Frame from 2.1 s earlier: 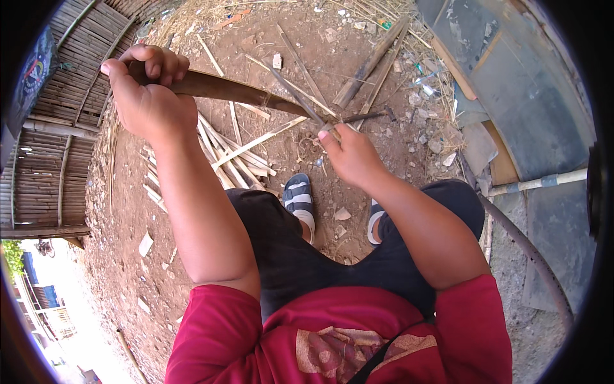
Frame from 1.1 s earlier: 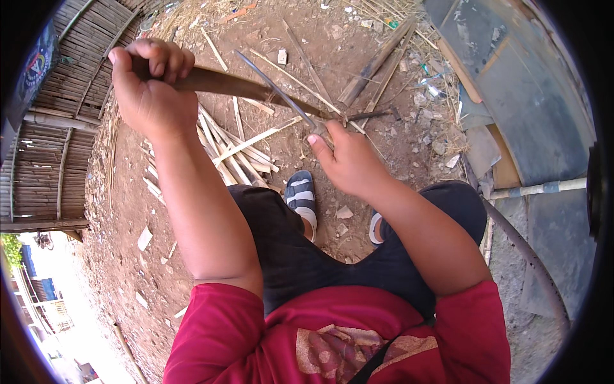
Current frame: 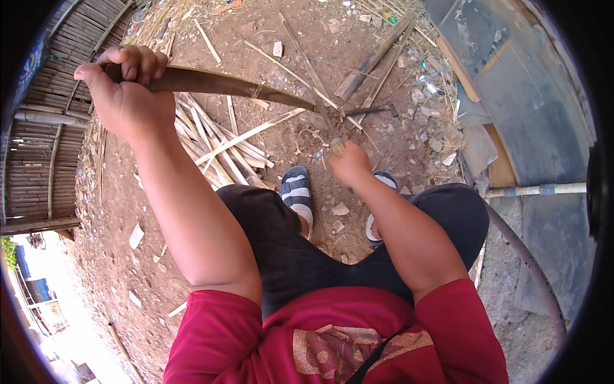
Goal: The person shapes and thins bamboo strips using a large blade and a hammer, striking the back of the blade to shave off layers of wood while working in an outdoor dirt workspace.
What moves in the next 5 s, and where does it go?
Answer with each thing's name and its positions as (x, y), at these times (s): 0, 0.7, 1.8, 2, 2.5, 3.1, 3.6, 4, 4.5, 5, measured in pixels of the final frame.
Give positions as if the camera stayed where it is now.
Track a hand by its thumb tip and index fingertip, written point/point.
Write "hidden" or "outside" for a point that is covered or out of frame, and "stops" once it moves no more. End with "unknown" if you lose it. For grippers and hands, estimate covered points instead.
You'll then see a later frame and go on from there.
long brown bamboo strip: (235, 87) (239, 86) (233, 88) (235, 89) (241, 86) (244, 85) (226, 92) (216, 93) (219, 92) (223, 94)
large knife with wooden handle: (329, 127) (312, 92) (285, 112) (307, 111) (304, 108) (297, 110) (290, 120) (272, 111) (287, 105) (294, 117)
left hand: (77, 78)/(124, 59) (79, 67)/(123, 58) (80, 73)/(116, 64) (78, 76)/(115, 67) (84, 64)/(116, 63) (76, 57)/(113, 56) (68, 102)/(105, 69) (76, 105)/(100, 73) (86, 74)/(90, 65) (72, 86)/(105, 74)
right hand: (333, 154)/(341, 144) (315, 134)/(323, 119) (312, 150)/(318, 134) (315, 145)/(324, 132) (314, 147)/(322, 130) (312, 149)/(320, 136) (308, 155)/(315, 140) (292, 148)/(299, 129) (299, 144)/(308, 125) (304, 151)/(312, 134)

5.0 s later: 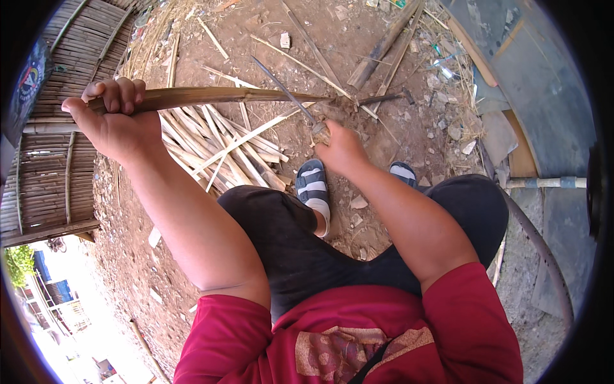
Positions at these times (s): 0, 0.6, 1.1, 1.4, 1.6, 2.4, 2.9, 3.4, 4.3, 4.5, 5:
large knife with wooden handle: (303, 109) (284, 113) (329, 102) (343, 122) (326, 116) (317, 112) (299, 106) (313, 108) (285, 106) (303, 106) (289, 107)
left hand: (66, 108)/(97, 91) (78, 91)/(100, 88) (81, 93)/(99, 90) (82, 93)/(99, 90) (81, 94)/(99, 87) (81, 94)/(97, 84) (85, 92)/(99, 82) (86, 91)/(99, 80) (85, 96)/(99, 85) (87, 93)/(100, 80) (82, 98)/(97, 84)
right hand: (316, 145)/(323, 127) (316, 148)/(321, 128) (330, 133)/(335, 130) (339, 141)/(348, 142) (332, 138)/(339, 137) (323, 146)/(329, 139) (310, 142)/(315, 134) (316, 144)/(322, 137) (295, 145)/(301, 136) (306, 144)/(313, 139) (293, 147)/(297, 138)

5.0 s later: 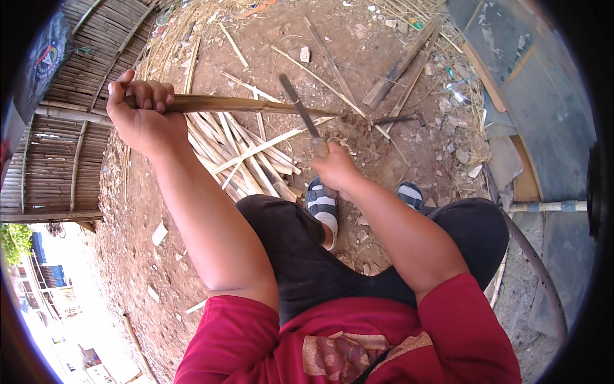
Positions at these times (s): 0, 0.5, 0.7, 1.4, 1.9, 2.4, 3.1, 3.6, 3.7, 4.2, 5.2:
long brown bamboo strip: (242, 105) (240, 104) (240, 104) (236, 100) (238, 99) (237, 99) (227, 102) (232, 105) (233, 102) (230, 117) (236, 115)
large knife with wooden handle: (308, 122) (293, 119) (313, 121) (291, 116) (258, 112) (272, 105) (271, 98) (291, 112) (274, 114) (304, 135) (331, 123)
left hand: (110, 87)/(128, 76) (112, 88)/(127, 77) (115, 87)/(130, 76) (123, 86)/(139, 76) (123, 86)/(144, 75) (118, 87)/(133, 76) (110, 91)/(127, 78) (109, 96)/(122, 85) (111, 91)/(124, 80) (76, 106)/(88, 89) (82, 95)/(91, 77)
right hand: (310, 161)/(314, 153) (303, 161)/(308, 152) (313, 160)/(318, 154) (301, 160)/(306, 152) (277, 159)/(282, 146) (288, 145)/(298, 138) (293, 135)/(309, 112) (310, 148)/(319, 130) (304, 151)/(313, 134) (323, 167)/(331, 151) (343, 161)/(350, 150)

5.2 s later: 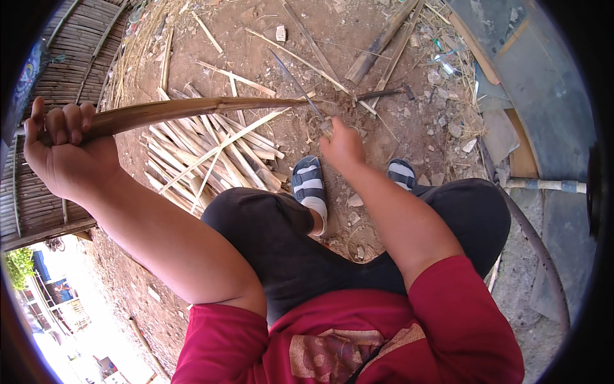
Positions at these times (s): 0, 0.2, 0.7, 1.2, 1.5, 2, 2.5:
long brown bamboo strip: (197, 107) (195, 105) (195, 85) (190, 85) (188, 84) (191, 82) (193, 89)
large knife with wooden handle: (310, 102) (312, 117) (334, 124) (316, 110) (302, 96) (299, 96) (288, 107)
left hand: (37, 121)/(43, 100) (36, 122)/(44, 99) (38, 68)/(46, 66) unknown
right hand: (326, 141)/(333, 128) (326, 148)/(332, 138) (339, 145)/(346, 136) (327, 141)/(335, 129) (314, 131)/(321, 118) (312, 132)/(319, 120) (311, 136)/(319, 121)

